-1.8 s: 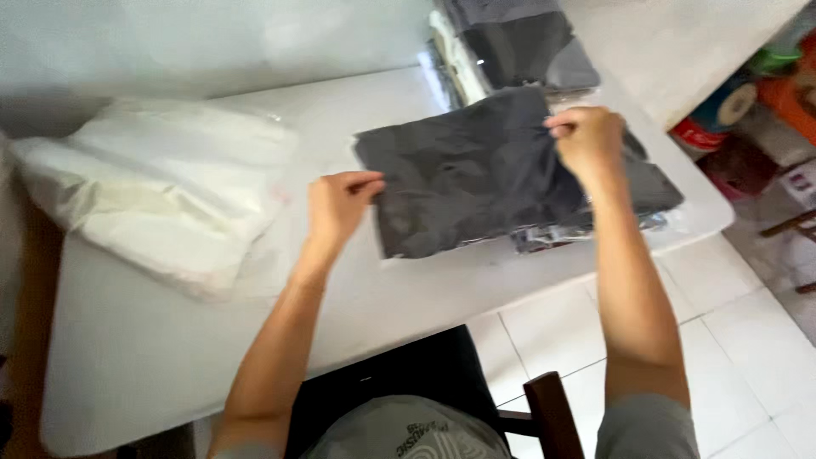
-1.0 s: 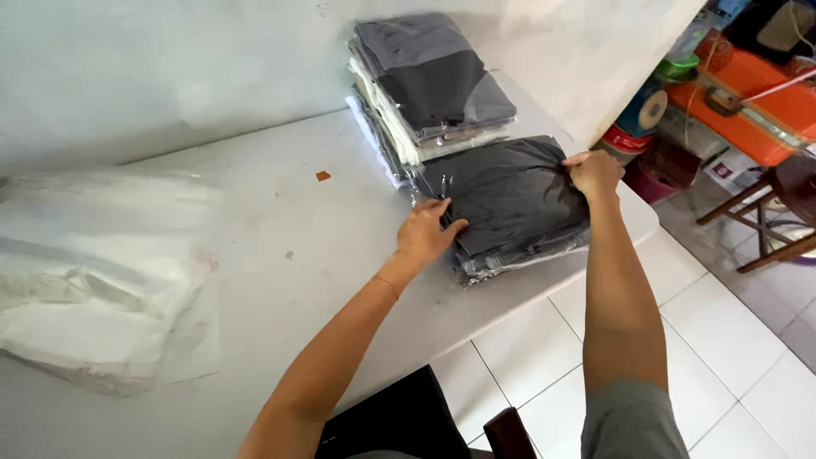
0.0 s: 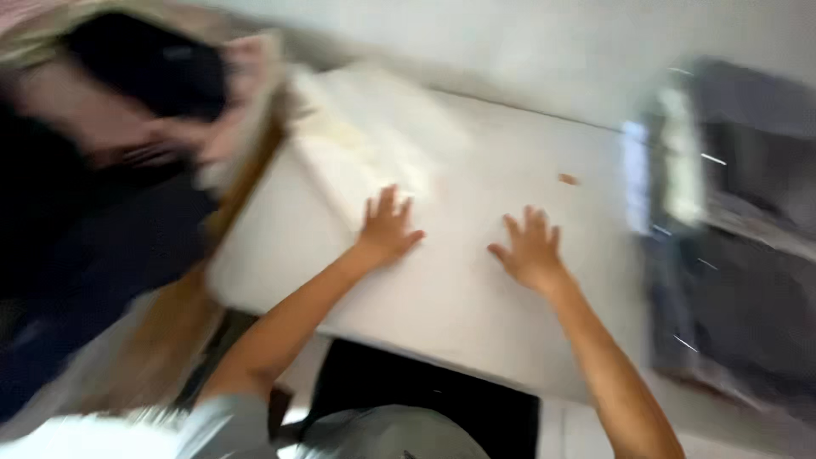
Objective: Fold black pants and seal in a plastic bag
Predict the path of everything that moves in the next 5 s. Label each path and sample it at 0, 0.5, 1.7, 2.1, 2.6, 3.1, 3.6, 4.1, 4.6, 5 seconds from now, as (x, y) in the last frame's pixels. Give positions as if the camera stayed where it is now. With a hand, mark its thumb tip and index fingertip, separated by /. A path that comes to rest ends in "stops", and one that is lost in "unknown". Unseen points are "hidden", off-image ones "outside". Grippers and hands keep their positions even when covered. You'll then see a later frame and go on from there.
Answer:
black shorts with orange tag: (127, 236) (127, 236) (33, 208) (84, 152) (171, 219) (330, 246) (422, 268) (447, 219) (425, 197) (439, 208)
left hand: (423, 232)/(409, 202) (384, 232)/(363, 195) outside outside (49, 171)/(42, 168) (351, 270)/(340, 216) (444, 219)/(452, 218) (398, 186)/(393, 180) (385, 175)/(343, 153) (377, 181)/(360, 206)
right hand: (491, 245)/(508, 219) (376, 255)/(387, 221) (332, 248)/(337, 219) (223, 271)/(231, 235) (292, 203)/(283, 197) (409, 192)/(391, 196) (479, 195)/(467, 190) (473, 203)/(476, 209) (471, 249)/(481, 223) (517, 215)/(519, 196)

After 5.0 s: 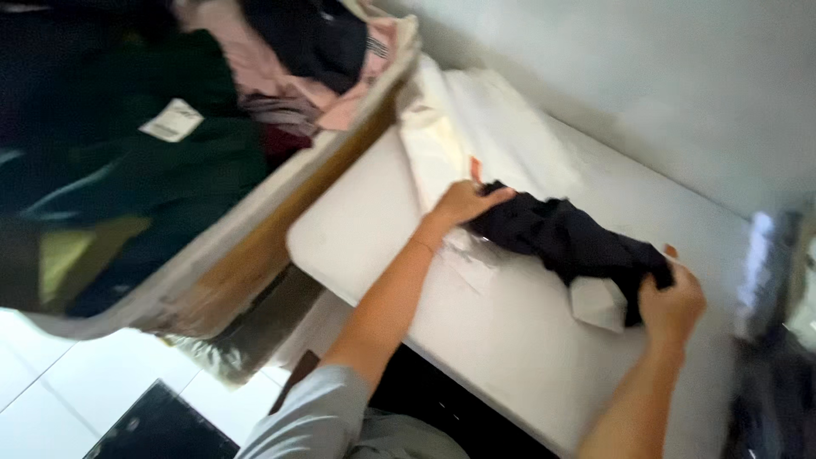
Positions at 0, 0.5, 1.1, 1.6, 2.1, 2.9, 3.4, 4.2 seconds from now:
black shorts with orange tag: (570, 242) (583, 240) (534, 231) (532, 226) (528, 234) (521, 233) (513, 231) (617, 196)
left hand: (511, 192)/(479, 210) (471, 165)/(467, 166) (462, 166)/(469, 159) (458, 177)/(463, 156) (453, 162)/(457, 160) (444, 171)/(449, 157) (435, 156)/(441, 145) (430, 108)/(454, 96)
right hand: (650, 277)/(661, 257) (744, 286)/(732, 288) (656, 293)/(674, 303) (556, 320)/(569, 309) (675, 289)/(665, 282) (604, 358)/(605, 346) (594, 303)/(602, 298) outside

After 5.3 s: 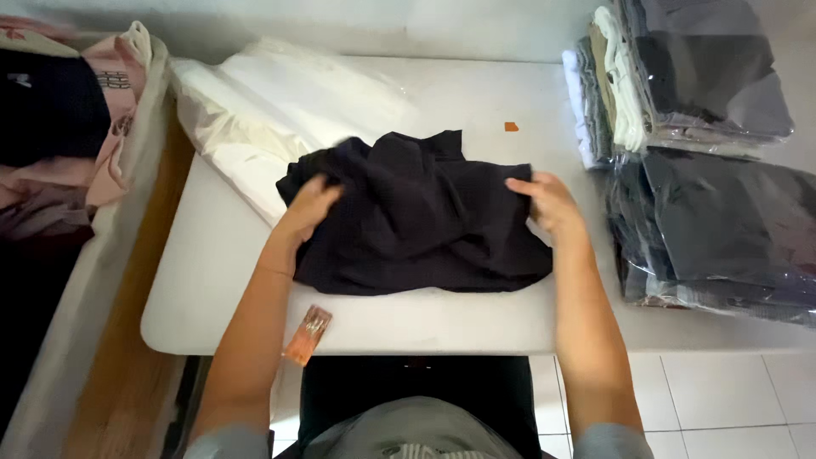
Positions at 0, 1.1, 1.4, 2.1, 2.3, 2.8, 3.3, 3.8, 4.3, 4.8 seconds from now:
black shorts with orange tag: (414, 219) (407, 223) (411, 230) (418, 210) (419, 212) (423, 222) (403, 245) (414, 249) (417, 235) (427, 239)
left hand: (350, 189)/(347, 177) (262, 169)/(285, 166) (307, 189)/(281, 200) (348, 219)/(358, 203) (325, 204)/(290, 176) (307, 195)/(273, 164) (300, 199)/(282, 196) (293, 196)/(298, 187) (289, 152)/(262, 127) (338, 287)/(339, 241)
right hand: (509, 178)/(506, 174) (513, 138)/(521, 123) (509, 204)/(513, 199) (538, 161)/(543, 162) (506, 223)/(522, 209) (506, 162)/(518, 169) (472, 246)/(448, 232) (517, 162)/(517, 163) (531, 147)/(536, 142) (502, 303)/(495, 262)

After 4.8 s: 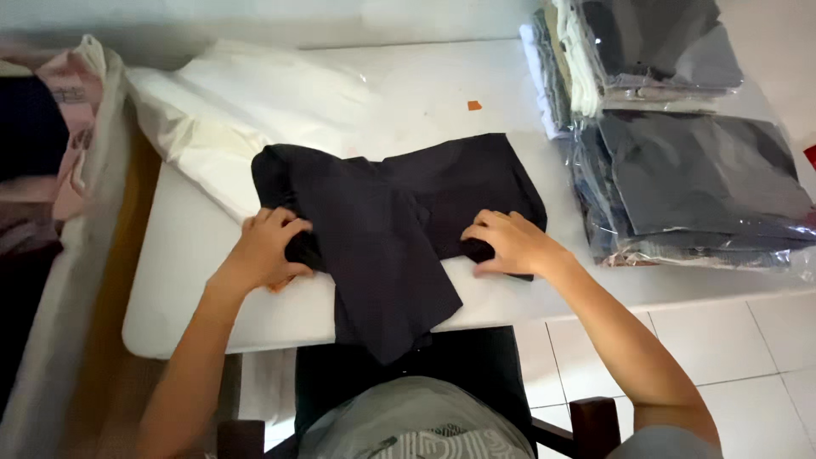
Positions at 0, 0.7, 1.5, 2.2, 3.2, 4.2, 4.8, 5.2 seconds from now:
black shorts with orange tag: (395, 223) (399, 201) (399, 206) (399, 206) (402, 234) (401, 237) (400, 229) (405, 227)
left hand: (313, 279)/(310, 234) (352, 203)/(341, 174) (296, 268)/(277, 261) (285, 242)/(241, 204) (264, 214)/(256, 227) (277, 194)/(278, 184) (313, 217)/(289, 183) (321, 226)/(291, 189)
right hand: (473, 277)/(464, 238) (487, 268)/(488, 249) (540, 262)/(553, 250) (549, 248)/(547, 245) (513, 187)/(518, 187) (385, 114)/(385, 110) (477, 199)/(487, 182) (488, 135)/(490, 133)

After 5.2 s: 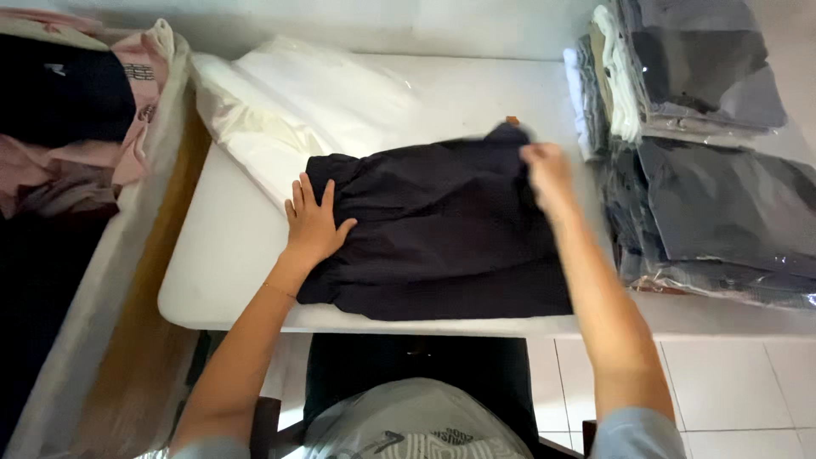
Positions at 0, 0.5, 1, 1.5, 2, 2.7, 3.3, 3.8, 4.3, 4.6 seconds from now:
left hand: (354, 222)/(329, 183) (354, 217)/(353, 189) (386, 264)/(386, 242) (370, 318)/(382, 306) (333, 157)/(317, 144) (324, 154)/(318, 156) (330, 163)/(304, 137) (332, 151)/(324, 149) (335, 148)/(328, 153) (328, 149)/(314, 142)
right hand: (525, 153)/(527, 151) (535, 239)/(557, 229) (582, 213)/(581, 212) (586, 277)/(591, 280) (550, 162)/(552, 175) (529, 162)/(539, 161) (555, 161)/(561, 163) (558, 155)/(568, 154) (553, 164)/(576, 154) (568, 166)/(582, 151)

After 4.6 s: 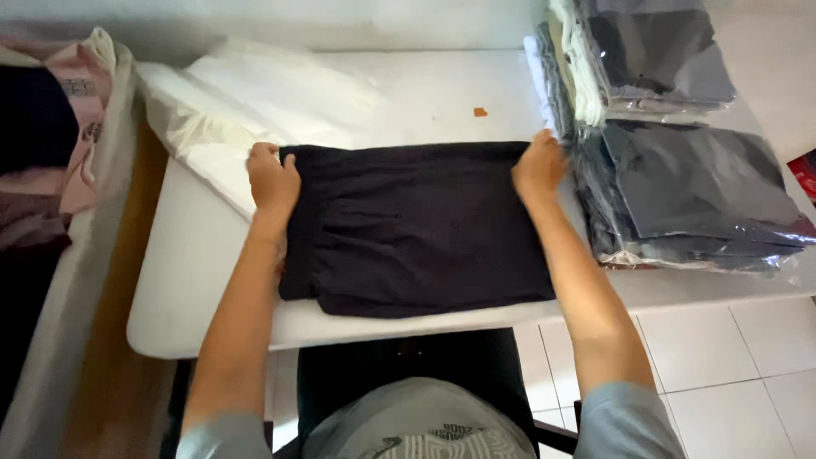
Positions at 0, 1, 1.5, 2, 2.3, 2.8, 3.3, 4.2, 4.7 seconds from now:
left hand: (289, 158)/(274, 151) (345, 322)/(342, 283) (300, 300)/(299, 278) (271, 304)/(278, 302) (277, 297)/(282, 285) (310, 315)/(315, 285) (331, 334)/(345, 319) (308, 166)/(298, 156) (316, 148)/(306, 149)
right hand: (532, 155)/(544, 139) (513, 280)/(518, 254) (550, 301)/(547, 292) (552, 311)/(551, 307) (557, 303)/(554, 299) (559, 286)/(562, 284) (410, 247)/(399, 233) (520, 160)/(523, 155) (495, 154)/(494, 145)

